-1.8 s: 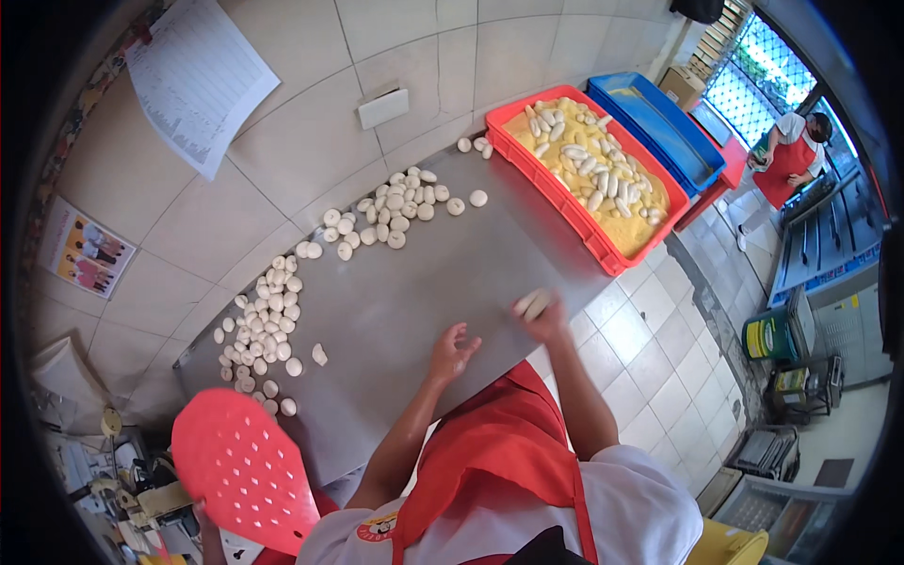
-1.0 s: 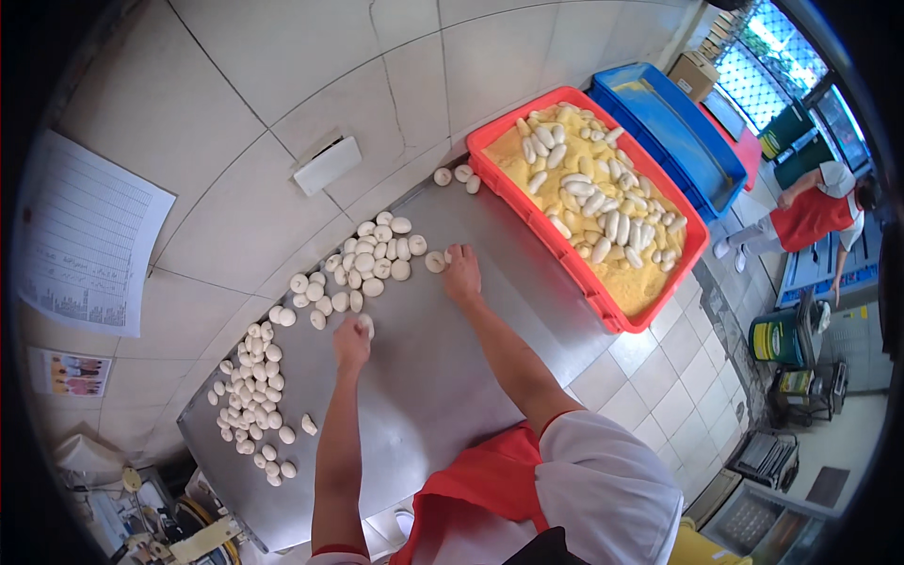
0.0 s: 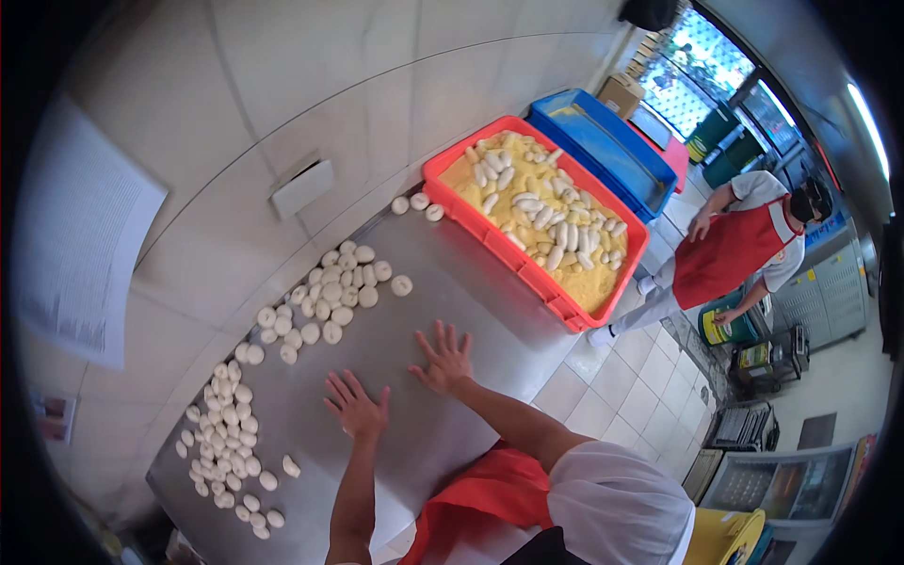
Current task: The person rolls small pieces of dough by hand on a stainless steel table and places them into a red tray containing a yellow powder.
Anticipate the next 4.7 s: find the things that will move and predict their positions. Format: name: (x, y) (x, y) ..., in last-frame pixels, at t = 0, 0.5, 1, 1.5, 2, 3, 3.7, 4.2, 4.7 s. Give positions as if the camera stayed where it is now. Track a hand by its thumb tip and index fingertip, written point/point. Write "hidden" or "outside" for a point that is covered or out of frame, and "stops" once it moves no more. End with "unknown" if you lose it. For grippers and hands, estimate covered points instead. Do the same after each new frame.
white dough piece: (362, 408) (377, 432) (497, 279) hidden hidden hidden hidden hidden hidden
white dough piece: (422, 351) (430, 388) (516, 286) hidden hidden hidden hidden hidden hidden
white dough piece: (401, 285) (401, 285) (401, 285) (378, 271) (364, 466) hidden (539, 256) hidden hidden
white dough piece: hidden hidden hidden hidden hidden hidden hidden (348, 381) (407, 493)
white dough piece: hidden hidden hidden hidden hidden hidden (377, 267) (377, 265) (445, 412)
left hand: (387, 390)/(347, 370) (391, 436)/(360, 423) (446, 411)/(423, 390) (414, 420)/(400, 412) (338, 439)/(349, 436) (327, 366)/(293, 361) (375, 351)/(345, 334) (347, 387)/(343, 387) (423, 501)/(402, 493)
right hand: (413, 362)/(422, 329) (421, 383)/(433, 357) (561, 295)/(505, 277) (379, 289)/(380, 264) (363, 467)/(351, 455) (325, 353)/(338, 316) (567, 277)/(521, 268) (375, 267)/(376, 254) (450, 410)/(441, 407)

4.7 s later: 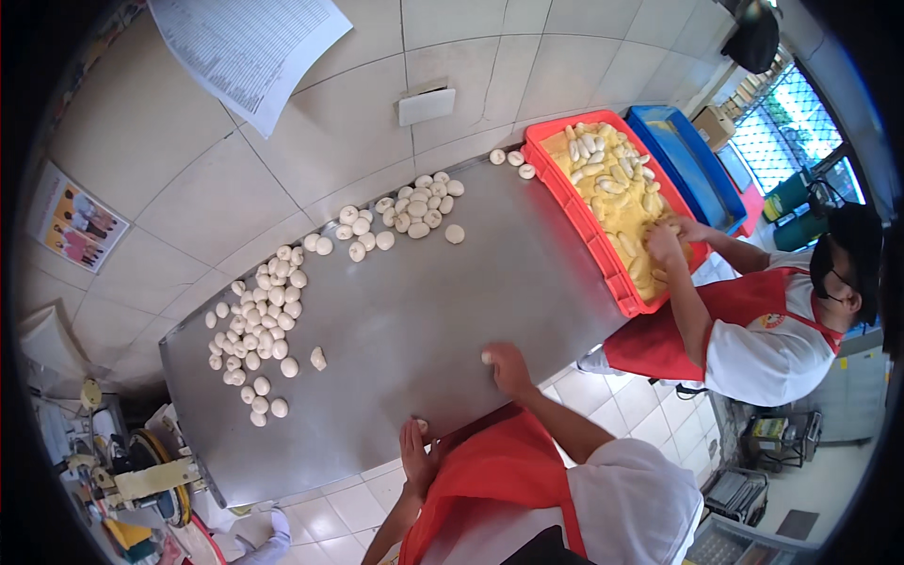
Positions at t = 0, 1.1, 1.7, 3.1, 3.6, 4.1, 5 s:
white dough piece: (421, 425) (504, 340) hidden hidden hidden hidden hidden
white dough piece: (455, 233) (455, 233) (453, 252) hidden (418, 343) (629, 232) hidden
white dough piece: (527, 171) (527, 171) (527, 171) hidden (471, 322) hidden hidden
left hand: (433, 439)/(417, 423) (516, 354)/(497, 333) (455, 262)/(453, 241) (437, 320)/(404, 292) (432, 350)/(412, 330) (472, 347)/(459, 329) (448, 323)/(453, 323)
right hand: (492, 358)/(485, 352) (501, 339)/(494, 337) (538, 206)/(543, 202) (454, 275)/(473, 249) (460, 328)/(474, 309) (642, 261)/(605, 230) (439, 330)/(441, 328)

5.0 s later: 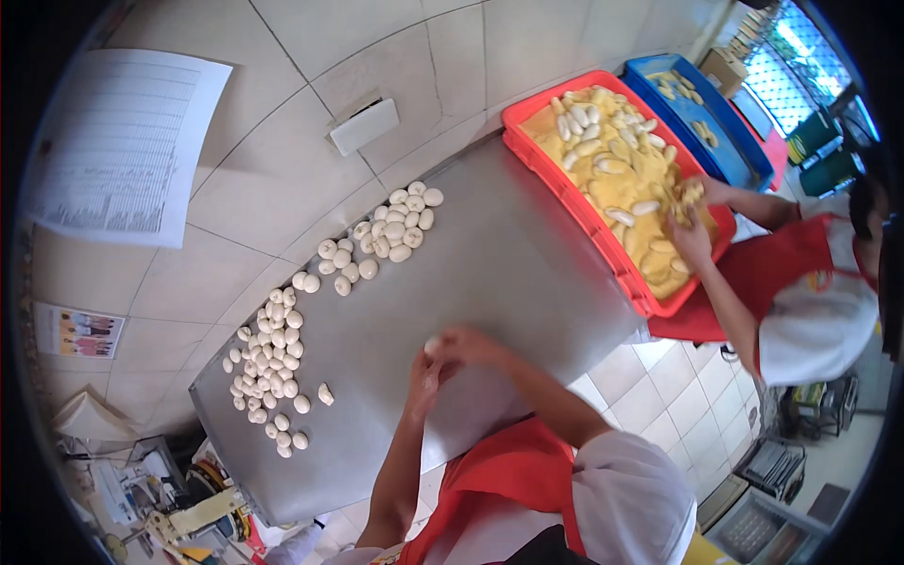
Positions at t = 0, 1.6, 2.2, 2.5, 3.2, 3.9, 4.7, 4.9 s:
white dough piece: (432, 345) (503, 358) hidden hidden hidden hidden hidden hidden
white dough piece: hidden hidden (387, 245) (398, 389) (405, 387) (433, 366) hidden hidden
white dough piece: hidden hidden hidden (432, 249) (450, 302) (468, 358) hidden hidden
white dough piece: hidden hidden hidden hidden hidden hidden (413, 297) (382, 398)
white dough piece: hidden hidden hidden hidden hidden hidden (433, 220) (413, 280)
left hand: (440, 349)/(448, 345) (490, 379)/(470, 351) (405, 254)/(402, 247) (397, 393)/(391, 397) (419, 378)/(377, 360) (452, 372)/(435, 357) (417, 302)/(407, 288) (390, 401)/(379, 392)
right hand: (435, 352)/(441, 347) (522, 338)/(496, 343) (446, 226)/(442, 233) (430, 252)/(435, 247) (442, 384)/(451, 347) (462, 364)/(464, 353) (429, 226)/(430, 204) (418, 287)/(413, 277)

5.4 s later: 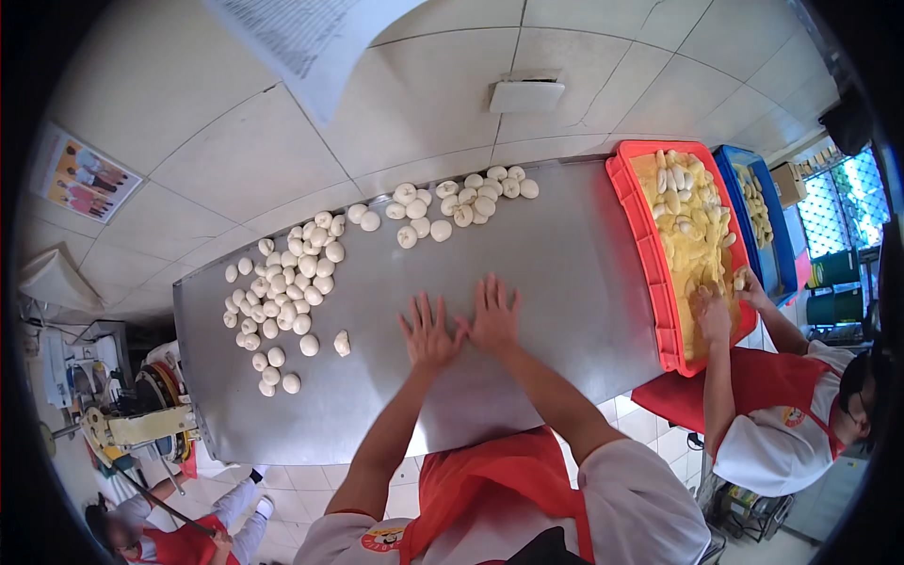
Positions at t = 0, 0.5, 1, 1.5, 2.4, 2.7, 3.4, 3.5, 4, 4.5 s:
white dough piece: (463, 356) (524, 348) hidden hidden hidden hidden hidden hidden hidden hidden
white dough piece: (504, 295) (534, 337) hidden hidden hidden hidden hidden hidden hidden hidden
white dough piece: hidden hidden (449, 229) (438, 400) (556, 329) hidden hidden hidden hidden hidden
white dough piece: hidden hidden hidden (510, 352) (568, 335) hidden hidden hidden hidden hidden
white dough piece: hidden hidden hidden hidden hidden (430, 226) (429, 418) (435, 414) (448, 331) (674, 277)
white dough piece: hidden hidden hidden hidden hidden hidden (513, 362) (515, 370) (593, 334) (673, 290)
left hand: (465, 324)/(433, 294) (534, 352)/(519, 333) (466, 233)/(456, 238) (444, 415)/(438, 398) (539, 341)/(524, 306) (436, 237)/(426, 221) (430, 429)/(418, 415) (456, 426)/(431, 396) (459, 328)/(438, 302) (536, 252)/(518, 223)
right hand: (461, 315)/(484, 282) (533, 342)/(523, 336) (509, 209)/(508, 211) (510, 364)/(513, 344) (590, 323)/(563, 316) (590, 254)/(570, 245) (512, 372)/(509, 352) (506, 386)/(513, 359) (473, 290)/(488, 266) (686, 325)/(660, 289)

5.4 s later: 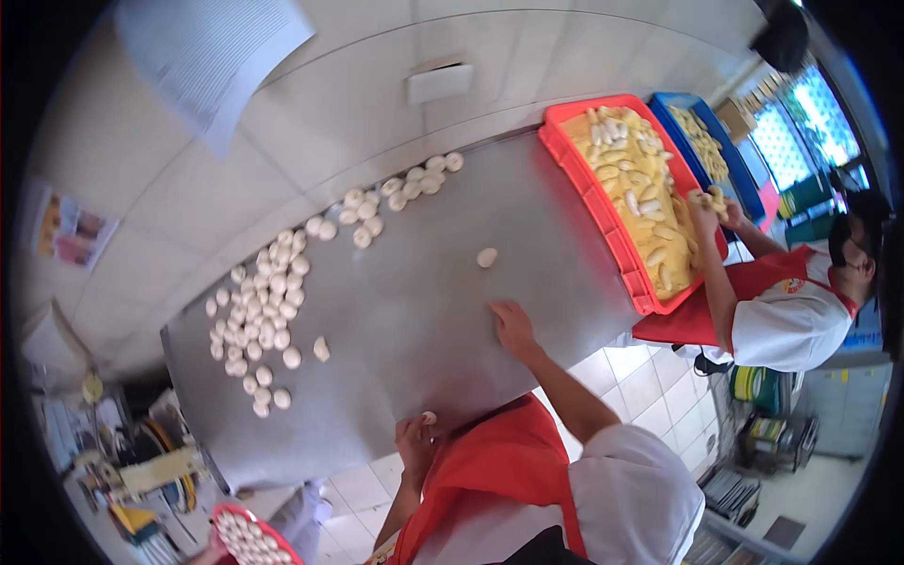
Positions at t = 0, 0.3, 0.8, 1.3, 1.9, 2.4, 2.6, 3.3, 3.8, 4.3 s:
white dough piece: (428, 418) (431, 417) (436, 414) (441, 411) (499, 368) (550, 326) (686, 238) hidden hidden hidden
white dough piece: (486, 257) (486, 257) (480, 254) (493, 398) (532, 373) (566, 348) (691, 257) hidden hidden hidden
white dough piece: hidden hidden hidden hidden hidden hidden (382, 270) (415, 417) (429, 391) (443, 365)
white dough piece: hidden hidden hidden (477, 245) (477, 245) (477, 245) (477, 245) (478, 359) (482, 356) (486, 354)
left hand: (429, 427)/(421, 416) (459, 412)/(432, 386) (458, 353)/(436, 334) (458, 419)/(439, 402) (444, 308)/(408, 286) (496, 336)/(481, 304) (414, 283)/(403, 258) (429, 426)/(423, 413) (413, 299)/(375, 281) (455, 376)/(438, 355)
right hand: (498, 316)/(491, 305) (509, 348)/(510, 320) (487, 262)/(482, 251) (493, 397)/(496, 368) (435, 286)/(450, 254) (582, 320)/(552, 313) (671, 277)/(642, 239) (478, 367)/(477, 352) (411, 302)/(424, 268) (483, 352)/(485, 344)

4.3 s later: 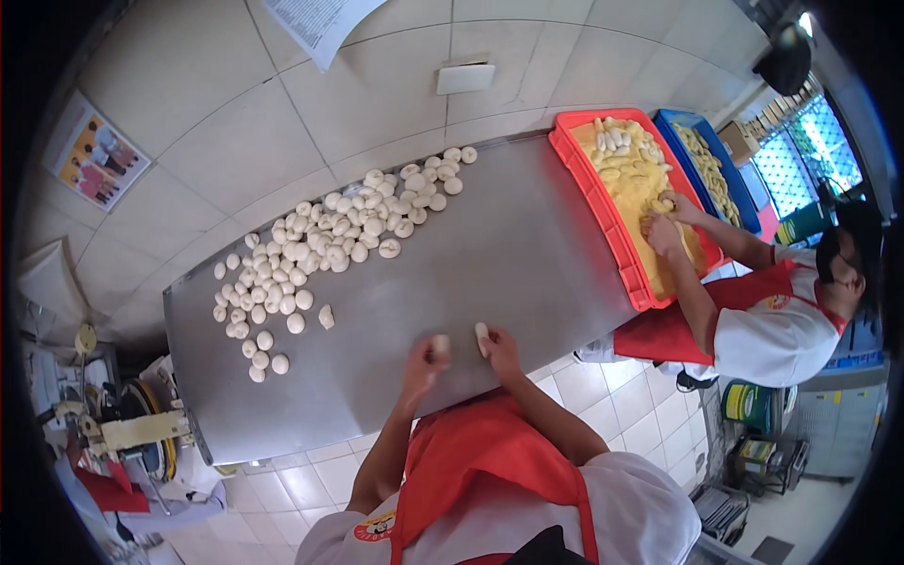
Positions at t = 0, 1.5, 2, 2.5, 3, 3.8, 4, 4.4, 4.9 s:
white dough piece: hidden hidden (433, 358) (631, 230) hidden hidden hidden hidden hidden
white dough piece: hidden hidden (452, 299) (652, 229) hidden hidden hidden hidden hidden
white dough piece: hidden hidden hidden hidden (409, 300) (411, 325) (411, 331) (412, 342) hidden
white dough piece: hidden hidden hidden hidden (416, 216) (451, 281) (461, 299) (481, 355) hidden
left hand: (451, 357)/(435, 337) (442, 325)/(412, 299) (441, 369)/(423, 343) (427, 224)/(412, 205) (418, 303)/(407, 300) (436, 330)/(409, 301) (423, 270)/(390, 246) (424, 346)/(403, 329) (434, 242)/(421, 216)
right hand: (478, 335)/(481, 330) (441, 293)/(454, 263) (446, 300)/(457, 277) (646, 251)/(616, 219) (412, 215)/(421, 210) (450, 303)/(473, 271) (429, 252)/(445, 224) (468, 356)/(482, 333) (611, 233)/(578, 221)

